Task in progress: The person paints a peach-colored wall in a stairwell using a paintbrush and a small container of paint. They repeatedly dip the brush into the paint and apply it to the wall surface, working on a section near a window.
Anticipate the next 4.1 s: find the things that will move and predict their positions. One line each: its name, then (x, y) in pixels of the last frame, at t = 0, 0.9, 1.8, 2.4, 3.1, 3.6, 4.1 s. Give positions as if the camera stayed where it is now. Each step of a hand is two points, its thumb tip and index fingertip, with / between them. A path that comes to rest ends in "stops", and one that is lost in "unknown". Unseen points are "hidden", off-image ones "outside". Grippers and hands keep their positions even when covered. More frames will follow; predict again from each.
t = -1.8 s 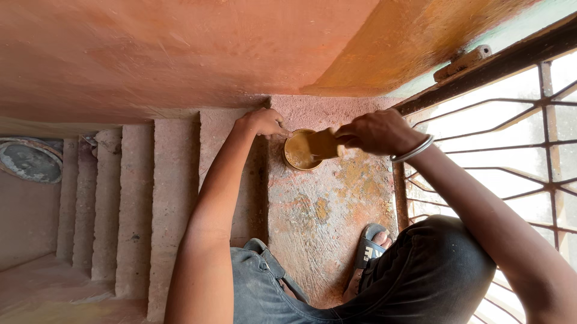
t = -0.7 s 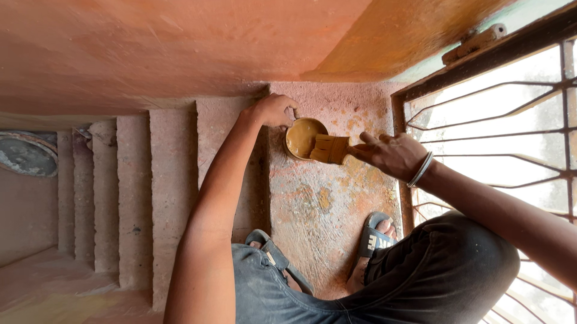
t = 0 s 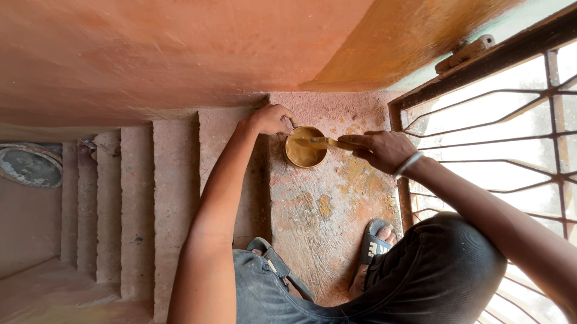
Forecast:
wide paint-covered paintbrush: (332, 143) (333, 146) (333, 148) (338, 141) (447, 54) (423, 2) (407, 12)
left hand: (290, 135)/(294, 125) (290, 136)/(294, 126) (289, 137)/(295, 128) (286, 135)/(291, 127) outside outside outside
right hand: (352, 153)/(338, 138) (353, 148)/(350, 136) (374, 148)/(341, 144) (379, 137)/(357, 128) (443, 102)/(424, 85) (429, 42)/(408, 39) (412, 50)/(393, 48)

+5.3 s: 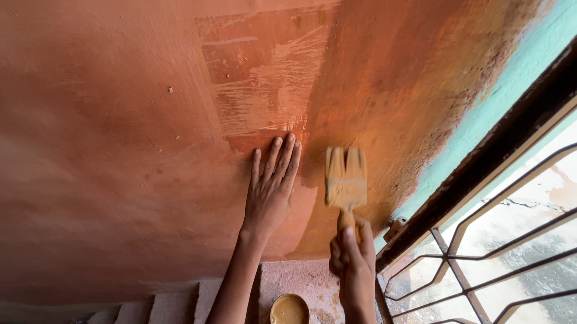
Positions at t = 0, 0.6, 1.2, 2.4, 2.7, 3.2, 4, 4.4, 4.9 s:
wide paint-covered paintbrush: (346, 200) (356, 193) (328, 178) (343, 187) (335, 228) (340, 229) (319, 223) (339, 188) (320, 230)
left hand: (288, 179)/(296, 145) (283, 176)/(300, 143) (286, 178)/(293, 143) (285, 177)/(294, 145) (290, 175)/(295, 144) (292, 177)/(295, 145) (273, 178)/(300, 147) (280, 175)/(298, 146) (285, 187)/(300, 160)
right hand: (347, 232)/(339, 226) (355, 226)/(347, 223) (331, 211)/(326, 203) (346, 215)/(340, 211) (340, 252)/(333, 250) (345, 250)/(337, 247) (321, 245)/(317, 239) (345, 224)/(336, 208) (322, 250)/(317, 245)

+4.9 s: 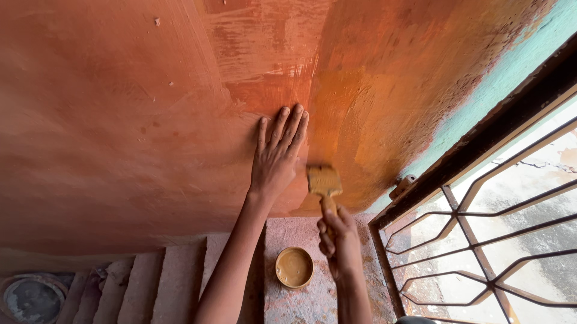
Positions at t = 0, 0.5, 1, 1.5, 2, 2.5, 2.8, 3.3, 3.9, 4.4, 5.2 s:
wide paint-covered paintbrush: (325, 190) (325, 196) (359, 150) (325, 212) (334, 182) (356, 162) (330, 193) (364, 160) (338, 186) (340, 205) (340, 216)
left hand: (288, 145)/(305, 115) (286, 145)/(303, 114) (294, 143)/(303, 114) (283, 146)/(302, 115) (302, 162)/(301, 123) (298, 157)/(302, 127) (297, 161)/(303, 128) (295, 160)/(301, 132) (298, 162)/(306, 130) (321, 143)/(336, 112) (327, 137)/(349, 107)
right hand: (327, 210)/(322, 205) (327, 219)/(320, 208) (369, 190)/(354, 172) (331, 227)/(323, 226) (340, 207)/(330, 197) (364, 196)/(354, 182) (335, 215)/(328, 207) (370, 201)/(360, 184) (344, 211)/(338, 204) (345, 225)/(337, 217) (347, 230)/(339, 229)

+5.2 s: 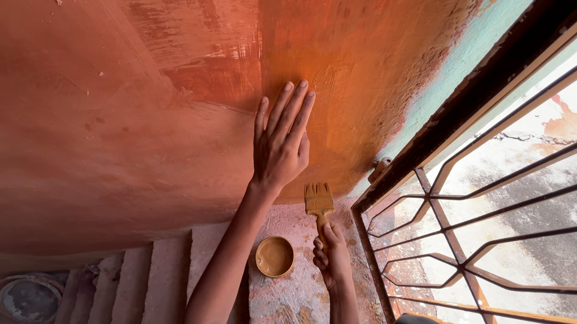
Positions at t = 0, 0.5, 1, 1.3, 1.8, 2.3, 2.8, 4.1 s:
wide paint-covered paintbrush: (319, 208) (367, 118) (327, 181) (347, 116) (308, 195) (309, 158) (300, 147) (305, 175)
left hand: (293, 127)/(310, 93) (298, 127)/(308, 94) (291, 127)/(305, 94) (283, 124)/(289, 89) (272, 131)/(260, 100) (272, 137)/(258, 110) (271, 141)/(269, 116) (271, 143)/(265, 116)
right hand: (327, 222)/(320, 220) (381, 158)/(360, 139) (336, 203)/(327, 196) (362, 164)/(344, 147) (317, 213)/(308, 204) (320, 188)/(306, 176) (317, 183)/(302, 168) (312, 202)/(303, 192)

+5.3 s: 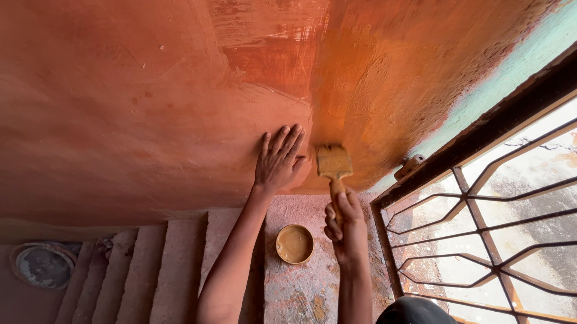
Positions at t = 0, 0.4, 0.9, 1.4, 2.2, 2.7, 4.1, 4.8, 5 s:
wide paint-covered paintbrush: (334, 171) (336, 170) (340, 170) (317, 215) (317, 203) (332, 186) (332, 195) (328, 192) (317, 204)
left hand: (306, 158)/(302, 131) (305, 163)/(302, 137) (296, 167)/(302, 146) (286, 170)/(304, 149) (280, 176)/(303, 157) (277, 177)/(303, 160) (283, 184)/(310, 168) (278, 181)/(306, 166) (279, 180)/(305, 166)
right hand: (342, 193)/(332, 186) (340, 193)/(329, 182) (348, 197)/(338, 187) (320, 222)/(314, 220) (321, 216)/(316, 211) (335, 207)/(327, 200) (337, 213)/(331, 207) (333, 212)/(327, 203) (322, 217)/(319, 213)

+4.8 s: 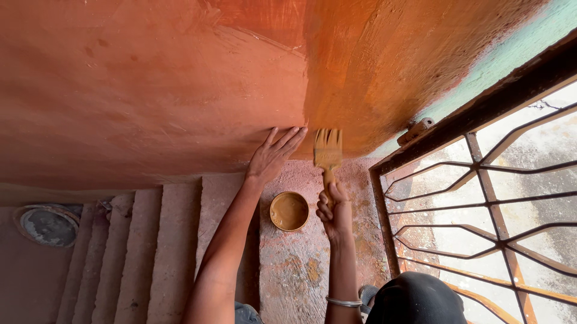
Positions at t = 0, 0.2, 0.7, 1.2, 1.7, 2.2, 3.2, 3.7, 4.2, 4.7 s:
wide paint-covered paintbrush: (327, 161) (316, 175) (323, 164) (343, 147) (316, 165) (317, 177) (338, 153) (333, 158) (343, 156) (344, 155)
left hand: (273, 150)/(303, 133) (274, 149)/(303, 133) (272, 152)/(302, 134) (271, 150)/(303, 133) (274, 149)/(305, 134) (272, 153)/(302, 138) (282, 156)/(306, 139) (293, 155)/(312, 141) (290, 156)/(305, 140) (299, 159)/(307, 150)
right hand: (333, 183)/(327, 174) (321, 189)/(317, 184) (328, 184)/(323, 179) (344, 177)/(338, 161) (323, 183)/(319, 179) (321, 192)/(315, 185) (341, 174)/(333, 171) (337, 178)/(332, 166) (346, 176)/(339, 166) (350, 176)/(342, 169)

